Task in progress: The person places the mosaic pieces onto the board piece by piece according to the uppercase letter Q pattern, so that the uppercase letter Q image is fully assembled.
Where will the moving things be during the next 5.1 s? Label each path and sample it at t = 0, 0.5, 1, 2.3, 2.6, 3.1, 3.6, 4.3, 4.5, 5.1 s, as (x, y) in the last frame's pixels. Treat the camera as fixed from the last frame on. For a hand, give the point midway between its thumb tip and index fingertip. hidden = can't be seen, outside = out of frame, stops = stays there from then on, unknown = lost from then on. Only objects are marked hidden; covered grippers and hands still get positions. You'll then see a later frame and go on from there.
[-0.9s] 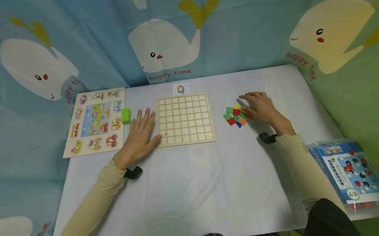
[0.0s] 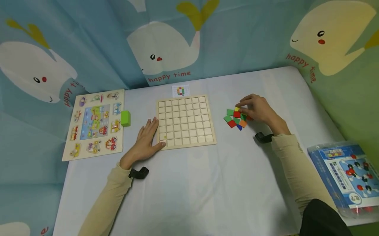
yellow mosaic tile: (237, 109) (237, 109) (237, 108) (236, 101) (226, 99) (206, 99) (183, 103) (176, 108) stops
right hand: (246, 109) (245, 110) (245, 110) (245, 101) (236, 99) (215, 99) (192, 103) (184, 107) stops

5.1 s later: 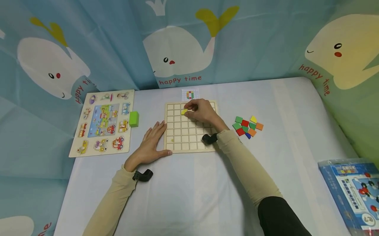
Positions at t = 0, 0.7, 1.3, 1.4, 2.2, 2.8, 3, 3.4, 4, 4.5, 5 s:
red square mosaic tile: (245, 123) (245, 123) (245, 123) (245, 123) (245, 124) (245, 124) (245, 124) (247, 121) (238, 116) (229, 113) (210, 110)
right hand: (193, 111) (194, 112) (196, 111) (201, 111) (247, 117) (253, 125) (252, 125) (254, 122) (245, 118) (238, 114) (219, 111)

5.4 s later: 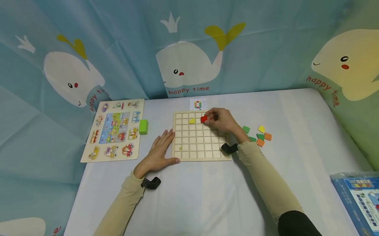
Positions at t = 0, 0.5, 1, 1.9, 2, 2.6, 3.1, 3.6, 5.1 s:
yellow mosaic tile: (261, 129) (261, 129) (261, 129) (261, 129) (261, 129) (261, 129) (261, 129) (262, 127) (248, 117)
right hand: (213, 120) (208, 121) (208, 121) (227, 117) (232, 118) (263, 122) (269, 131) (268, 129) (254, 118)

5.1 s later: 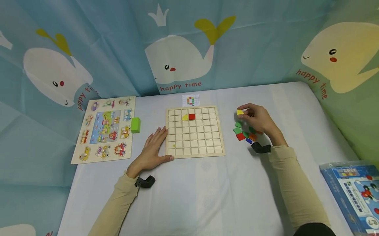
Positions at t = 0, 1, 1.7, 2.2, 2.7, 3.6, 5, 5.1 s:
yellow mosaic tile: (240, 112) (209, 111) (201, 114) (200, 116) stops
right hand: (246, 113) (215, 112) (207, 115) (206, 116) (206, 117) (208, 117) (248, 125) (248, 126)

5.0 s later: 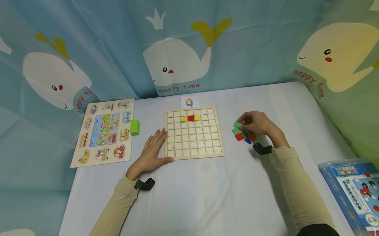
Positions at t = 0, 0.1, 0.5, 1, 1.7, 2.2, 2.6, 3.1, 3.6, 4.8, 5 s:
green square mosaic tile: (237, 125) (237, 124) (237, 124) (237, 120) (227, 116) (215, 118) (205, 121) (201, 122) stops
right hand: (247, 126) (247, 126) (247, 125) (245, 119) (236, 117) (223, 118) (213, 121) (209, 123) stops

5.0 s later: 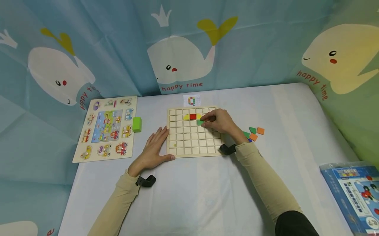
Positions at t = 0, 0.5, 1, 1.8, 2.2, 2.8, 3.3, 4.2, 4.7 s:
green square mosaic tile: hidden hidden hidden (238, 131) (235, 124) (227, 121) (219, 122) (209, 123) (203, 126)
right hand: (209, 122) (223, 121) (243, 127) (247, 131) (244, 125) (233, 120) (227, 122) (217, 124) (212, 127)

